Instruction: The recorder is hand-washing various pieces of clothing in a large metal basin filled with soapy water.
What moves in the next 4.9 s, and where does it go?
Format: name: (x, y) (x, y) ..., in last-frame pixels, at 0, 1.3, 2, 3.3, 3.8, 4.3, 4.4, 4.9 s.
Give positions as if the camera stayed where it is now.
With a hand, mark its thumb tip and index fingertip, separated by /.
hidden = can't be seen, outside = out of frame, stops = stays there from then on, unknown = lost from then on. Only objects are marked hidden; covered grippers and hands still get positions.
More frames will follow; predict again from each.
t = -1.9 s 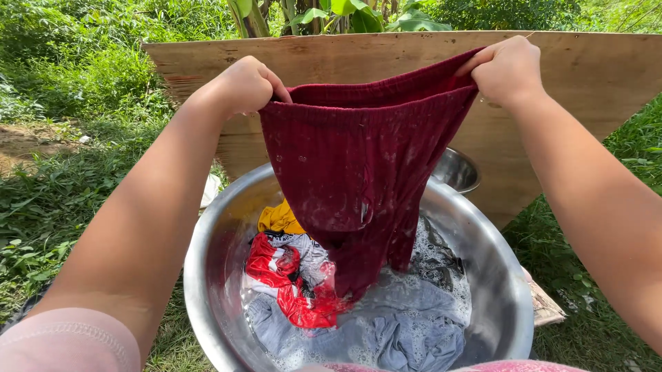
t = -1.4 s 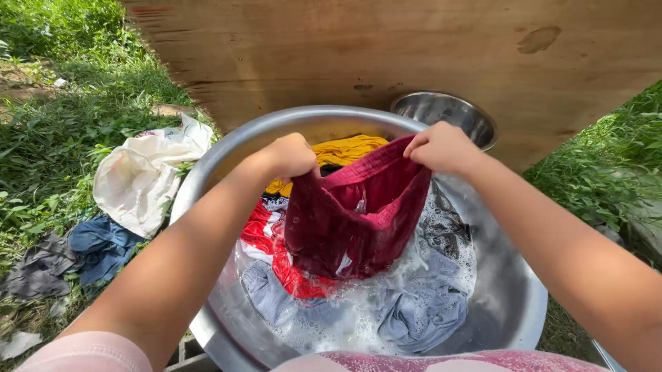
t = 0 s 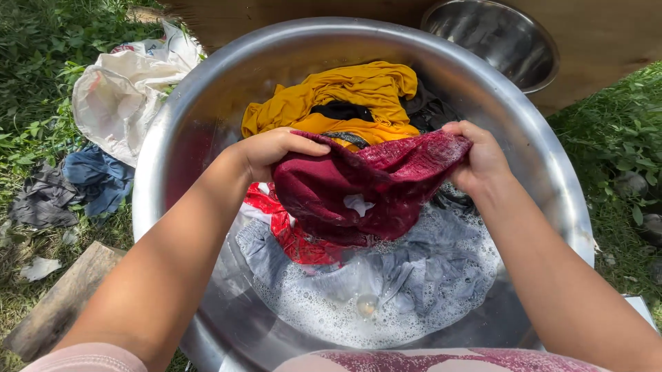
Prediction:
maroon shorts: (360, 186) (363, 173) (365, 156) (375, 163) (362, 168) (364, 178) (365, 179) (346, 163)
left hand: (323, 148)/(336, 150) (326, 158)/(296, 144) (359, 205)/(350, 180) (356, 162)/(350, 157) (342, 144)/(328, 145) (347, 142)/(353, 144) (341, 131)/(352, 131) (375, 146)/(389, 153)
right hand: (451, 125)/(453, 123) (411, 163)/(423, 163) (376, 177)/(386, 175) (351, 195)/(363, 187) (379, 140)/(377, 140) (365, 163)/(362, 167) (384, 155)/(378, 163) (352, 133)/(361, 152)

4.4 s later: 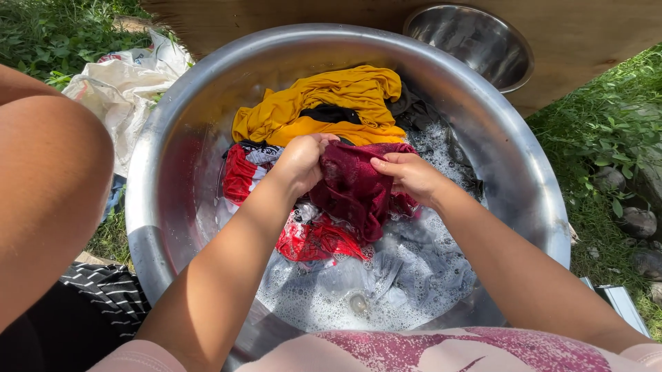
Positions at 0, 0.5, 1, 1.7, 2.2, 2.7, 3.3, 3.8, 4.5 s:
maroon shorts: (357, 186) (338, 171) (345, 172) (353, 184) (333, 179) (331, 182) (356, 192) (351, 200) (353, 185)
left hand: (331, 141)/(342, 140) (365, 153)/(379, 160) (360, 172)/(375, 185) (347, 233)/(335, 227) (358, 160)/(377, 163) (350, 157)/(365, 163) (338, 147)/(361, 157) (353, 170)/(355, 186) (351, 212)/(334, 222)
right hand: (375, 162)/(369, 170) (343, 142)/(352, 159) (357, 155)/(359, 173) (360, 208)/(361, 210) (341, 153)/(352, 168) (341, 153)/(347, 169) (397, 139)/(396, 142) (352, 176)/(357, 188) (355, 211)/(366, 210)

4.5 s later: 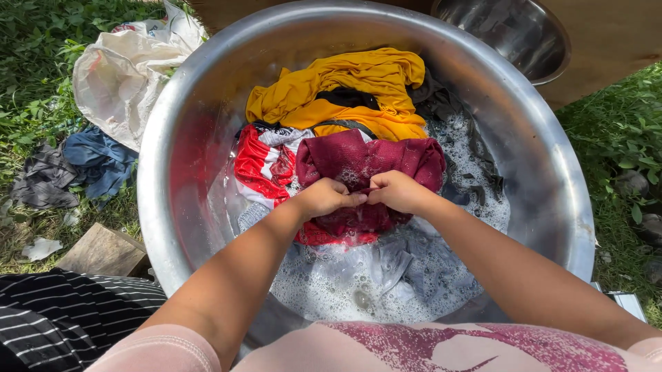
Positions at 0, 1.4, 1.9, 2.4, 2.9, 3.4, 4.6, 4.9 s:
maroon shorts: (367, 174) (362, 183) (349, 176) (359, 170) (370, 173) (372, 187) (399, 184) (389, 174)
left hand: (363, 200)/(345, 209) (346, 206)/(336, 213) (378, 158)/(394, 166) (383, 157)/(397, 168) (369, 203)/(353, 207) (388, 168)/(402, 173) (382, 171)/(387, 162) (378, 136)/(402, 146)
right hand: (368, 199)/(378, 199) (367, 217)/(377, 218) (347, 149)/(365, 172) (374, 145)/(376, 162) (371, 197)/(380, 201) (377, 145)/(380, 157) (400, 134)/(408, 144) (426, 87)/(423, 110)

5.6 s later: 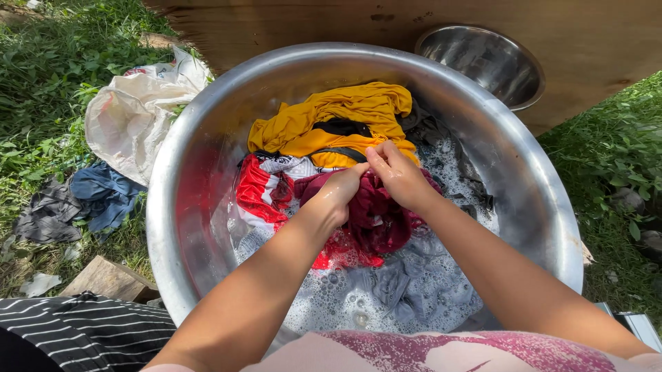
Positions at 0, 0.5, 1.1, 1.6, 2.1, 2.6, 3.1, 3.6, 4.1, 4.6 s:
maroon shorts: (374, 209) (370, 196) (374, 215) (372, 202) (363, 212) (366, 229) (374, 239) (376, 222) (376, 204) (391, 136)
left hand: (368, 164)/(379, 173) (350, 199)/(346, 185) (370, 179)/(382, 182) (354, 177)/(359, 171) (358, 271)/(350, 256) (317, 192)/(313, 177) (315, 212)/(329, 209) (317, 193)/(315, 194) (306, 151)/(307, 145) (294, 47)/(307, 44)
right hand: (372, 156)/(376, 158) (384, 135)/(372, 145) (354, 161)/(362, 178) (387, 155)/(392, 164) (372, 256)/(381, 236) (389, 204)/(389, 192) (400, 201)/(403, 218) (431, 193)/(428, 171) (450, 136)/(462, 128) (534, 19)/outside

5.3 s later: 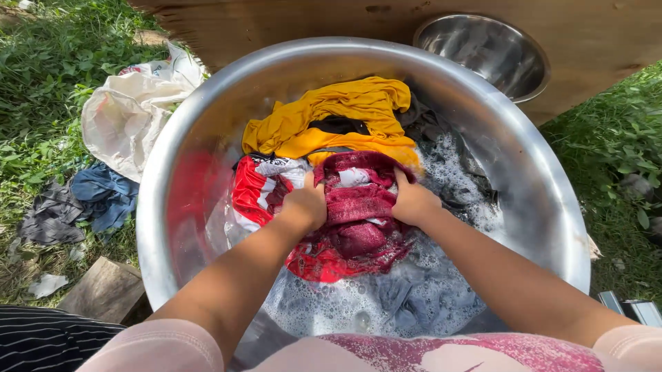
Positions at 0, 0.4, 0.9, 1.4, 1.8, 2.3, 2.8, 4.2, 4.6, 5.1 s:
maroon shorts: (360, 207) (362, 205) (368, 211) (377, 168) (370, 109) (366, 98) (366, 122) (389, 142) (400, 181) (396, 139)
left hand: (318, 203)/(317, 188) (325, 203)/(325, 195) (349, 156)/(347, 159) (385, 134)/(348, 59) (413, 165)/(334, 91) (328, 99)/(295, 56) (352, 75)/(327, 25) (381, 179)/(358, 123) (371, 232)/(449, 217) (423, 144)/(404, 91)
right hand: (397, 204)/(399, 164) (393, 204)/(390, 199) (381, 171)/(363, 138) (382, 48)/(382, 42) outside (522, 59)/(514, 51) (373, 129)/(336, 145) (410, 126)/(379, 115) (413, 121)/(385, 109) (395, 139)/(369, 124)

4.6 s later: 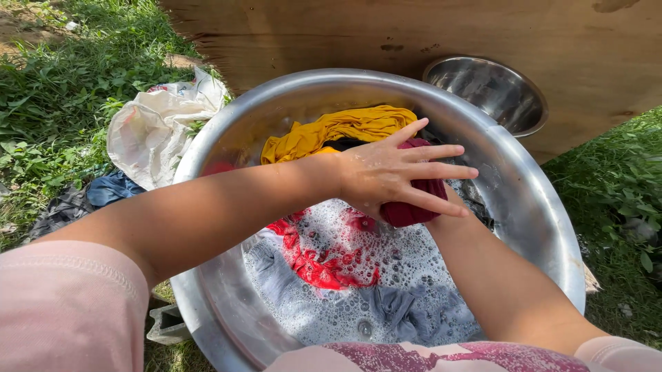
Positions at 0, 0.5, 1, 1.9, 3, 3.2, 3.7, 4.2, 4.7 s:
maroon shorts: (416, 191) (418, 149) (414, 144) (364, 158) (391, 195) (408, 193) (457, 164) (549, 108) (480, 89)
left hand: (389, 231)/(464, 216) (442, 153)/(428, 105) (419, 124)/(385, 95) (348, 135)/(372, 126) (418, 167)/(406, 169) (441, 168)/(428, 168) (453, 121)/(462, 143) (489, 112)/(480, 133) (368, 207)/(350, 184)
right hand: (432, 136)/(407, 124) (415, 151)/(392, 136) (441, 147)/(427, 124) (364, 159)/(364, 129) (350, 238)/(350, 228) (375, 234)/(372, 226) (486, 186)/(494, 157) (576, 102)/(550, 102) (433, 174)/(437, 166)

